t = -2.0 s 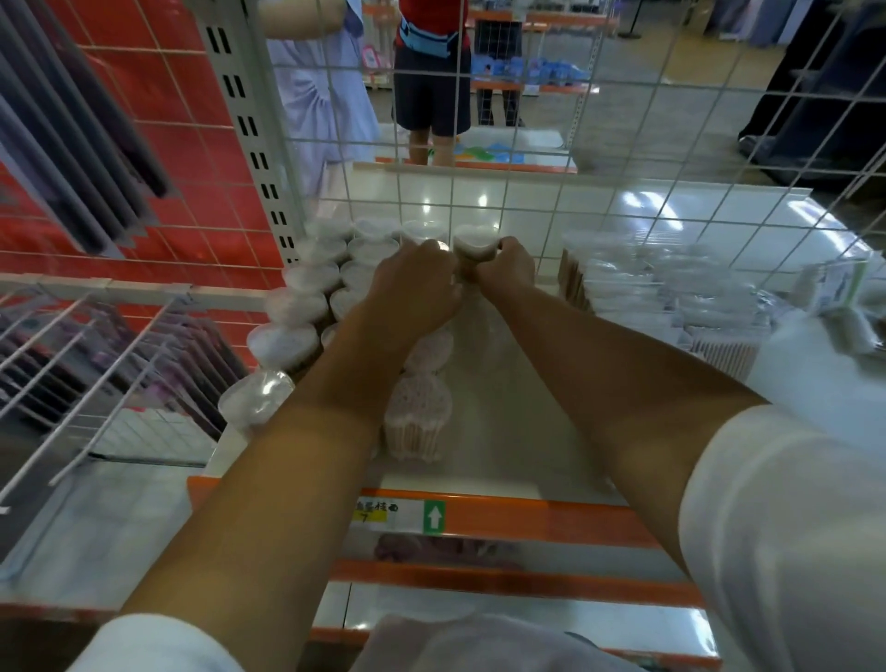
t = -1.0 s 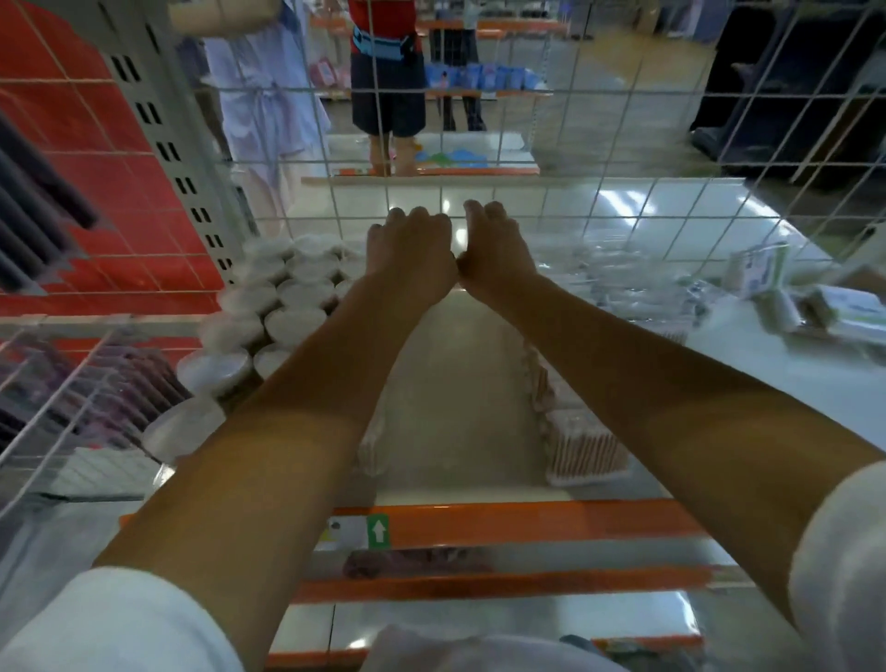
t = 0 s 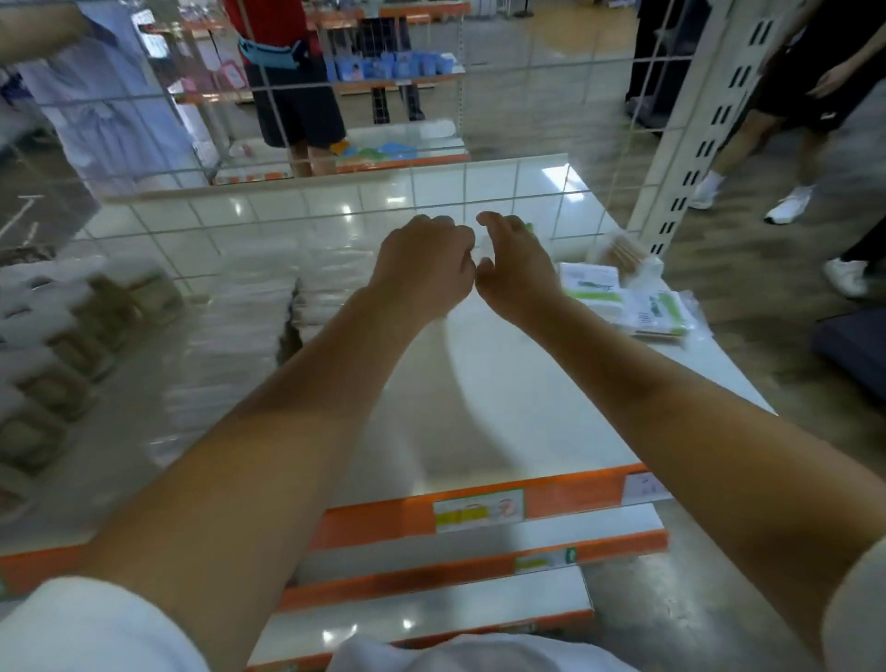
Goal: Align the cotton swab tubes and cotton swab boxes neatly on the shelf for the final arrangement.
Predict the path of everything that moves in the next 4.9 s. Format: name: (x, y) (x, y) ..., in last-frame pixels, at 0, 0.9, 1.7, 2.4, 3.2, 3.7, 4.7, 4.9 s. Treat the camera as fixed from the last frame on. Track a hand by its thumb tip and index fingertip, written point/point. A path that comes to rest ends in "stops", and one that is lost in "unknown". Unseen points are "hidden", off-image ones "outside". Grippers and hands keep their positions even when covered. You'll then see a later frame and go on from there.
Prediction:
clear cotton swab tube with yellow label: (623, 255) hidden (627, 247) (634, 248) (637, 233) (587, 286) (616, 290) (610, 283)
left hand: (465, 241)/(468, 236) (583, 247)/(576, 238) (588, 249)/(582, 247) (578, 260)/(576, 255) (613, 278)/(588, 252) (576, 319)/(576, 288) (588, 321)/(587, 287) (567, 310)/(578, 290)
right hand: (494, 261)/(481, 215) (602, 241)/(603, 204) (618, 264)/(625, 268) (621, 258)/(637, 267) (616, 240)/(625, 227) (585, 312)/(566, 280) (626, 313)/(629, 276) (638, 313)/(624, 277)

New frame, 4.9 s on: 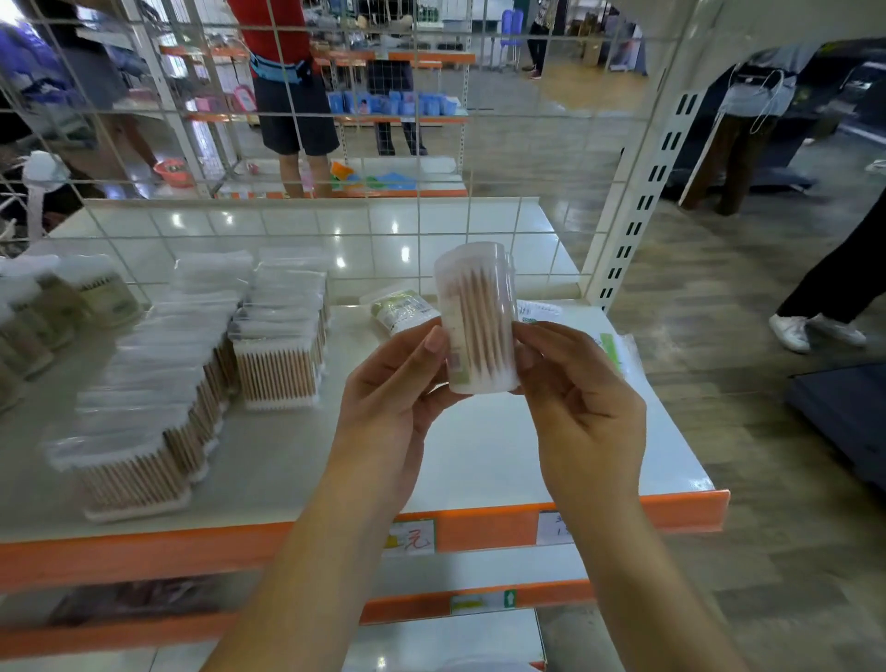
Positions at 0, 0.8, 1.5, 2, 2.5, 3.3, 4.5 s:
clear cotton swab tube with yellow label: (478, 317) (479, 311) (359, 329) (48, 272) (8, 283) (66, 307) (64, 305)
left hand: (461, 342)/(475, 323) (498, 365)/(473, 294) (387, 395)/(378, 298) (46, 335)/(3, 243) outside outside outside
right hand: (525, 350)/(514, 314) (503, 351)/(478, 318) (357, 375)/(374, 247) (61, 307)/(40, 198) outside/(3, 249) (55, 334)/(79, 285) (62, 328)/(76, 282)

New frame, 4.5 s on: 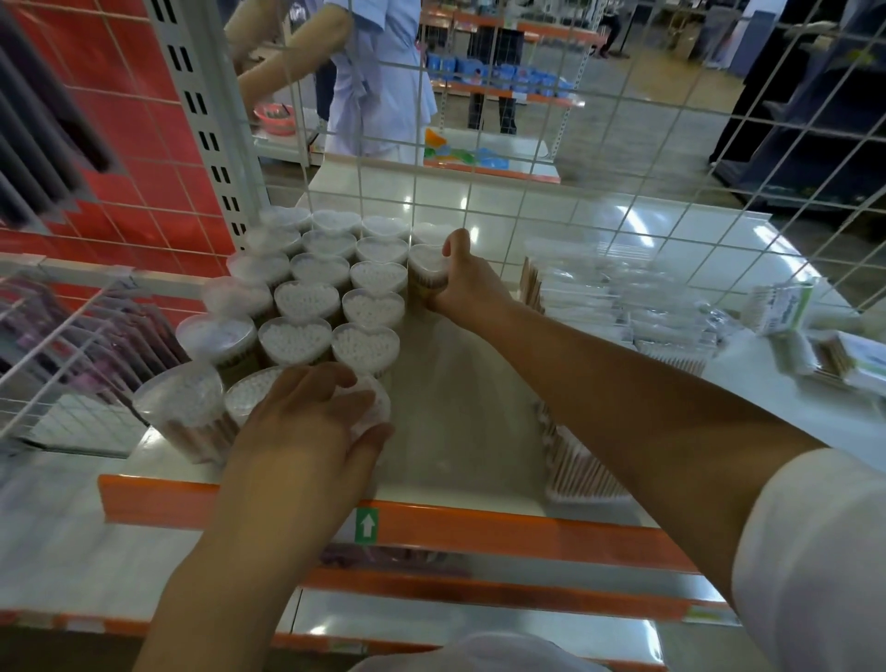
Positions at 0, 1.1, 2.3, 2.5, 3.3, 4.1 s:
clear cotton swab tube with yellow label: (429, 273) (431, 274) (492, 266) (502, 273) (464, 296) (430, 283)
left hand: (379, 422)/(361, 414) (384, 384)/(374, 374) (432, 242)/(446, 235) (446, 256)/(466, 231) (432, 311)/(423, 274) (393, 310)/(390, 289)
right hand: (426, 295)/(442, 252) (421, 278)/(446, 244) (509, 222)/(476, 187) (515, 220)/(497, 168) (458, 287)/(461, 242) (447, 285)/(444, 252)

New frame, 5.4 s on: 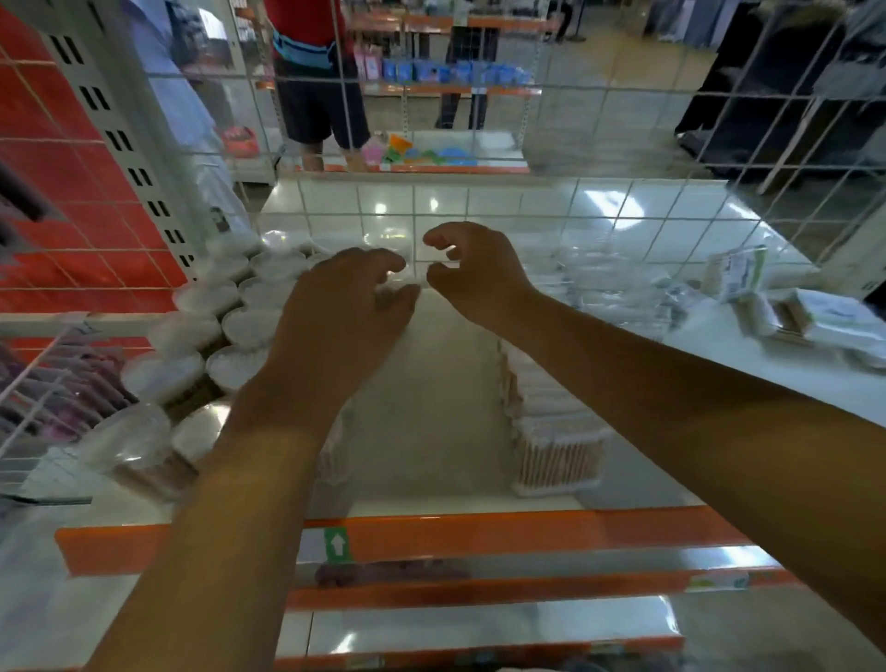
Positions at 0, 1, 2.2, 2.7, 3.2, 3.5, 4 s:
flat cotton swab pack with green label: (836, 319) (836, 319) (815, 313) (883, 300) outside outside outside
left hand: (411, 278)/(401, 247) (800, 311)/(771, 288) (839, 342)/(822, 336) (861, 334)/(814, 312) outside outside outside/(884, 259)
right hand: (430, 263)/(424, 229) (789, 289)/(772, 258) (837, 325)/(838, 277) outside outside outside outside

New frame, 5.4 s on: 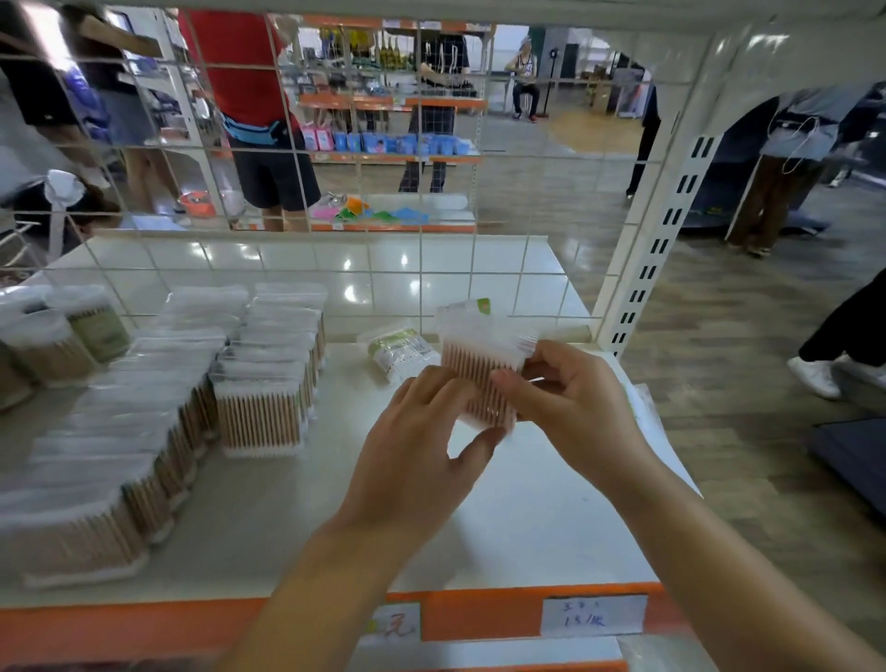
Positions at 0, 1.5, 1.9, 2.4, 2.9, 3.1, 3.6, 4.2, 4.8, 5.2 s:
flat cotton swab pack with green label: (483, 370) (254, 433) stops
flat cotton swab pack with green label: (647, 409) (647, 409) (647, 409) (647, 409) (647, 409) (647, 409) (615, 403) (608, 407) (507, 389) (459, 394)
left hand: (502, 428)/(483, 407) (85, 512)/(121, 466) (69, 520)/(104, 487) (214, 425)/(249, 396) (472, 418)/(478, 377) (548, 406)/(559, 373) (593, 393)/(608, 361) (589, 401)/(606, 360) (499, 410)/(492, 374) (459, 424)/(447, 369)
right hand: (494, 372)/(492, 367) (280, 417)/(279, 392) (277, 421)/(286, 394) (308, 413)/(318, 364) (510, 413)/(510, 365) (590, 405)/(593, 362) (646, 422)/(632, 388) (650, 433)/(626, 388) (547, 405)/(557, 357) (492, 405)/(500, 364)

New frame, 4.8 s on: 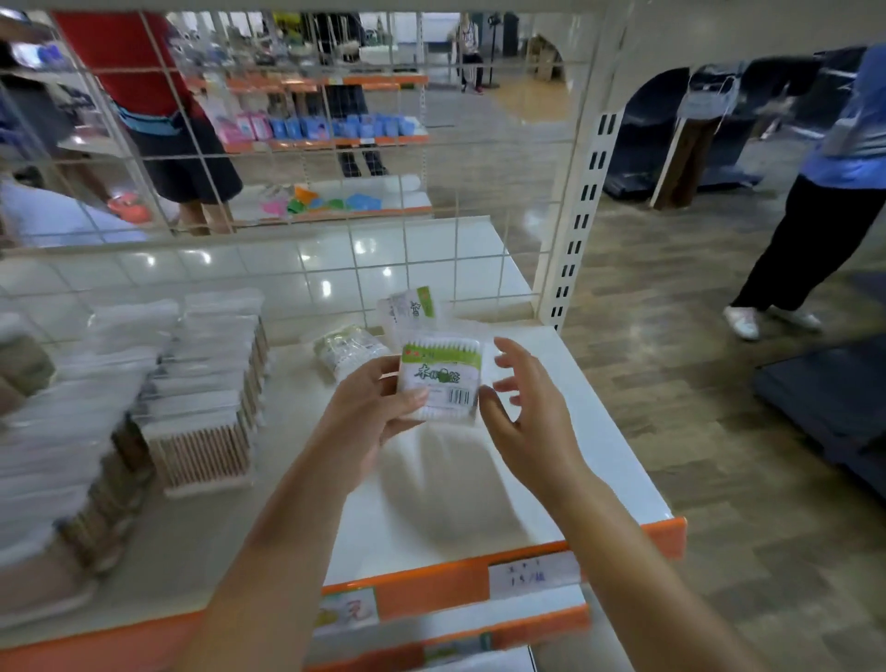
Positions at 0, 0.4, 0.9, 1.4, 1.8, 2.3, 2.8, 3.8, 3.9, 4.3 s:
flat cotton swab pack with green label: (440, 377) (386, 390) (386, 392) (404, 397) (442, 414) (383, 418) (179, 455) (178, 476) (176, 475) (166, 485)
left hand: (435, 398)/(427, 364) (385, 420)/(377, 365) (364, 421)/(367, 363) (425, 441)/(398, 383) (452, 461)/(445, 409) (350, 491)/(356, 441) outside/(15, 473) outside outside outside/(25, 473)
right hand: (481, 387)/(487, 340) (419, 397)/(426, 356) (422, 401)/(423, 367) (419, 396)/(412, 402) (422, 424)/(437, 406) (382, 419)/(383, 390) (193, 448)/(207, 415) (176, 478)/(236, 403) (167, 477)/(237, 404) (175, 460)/(233, 391)

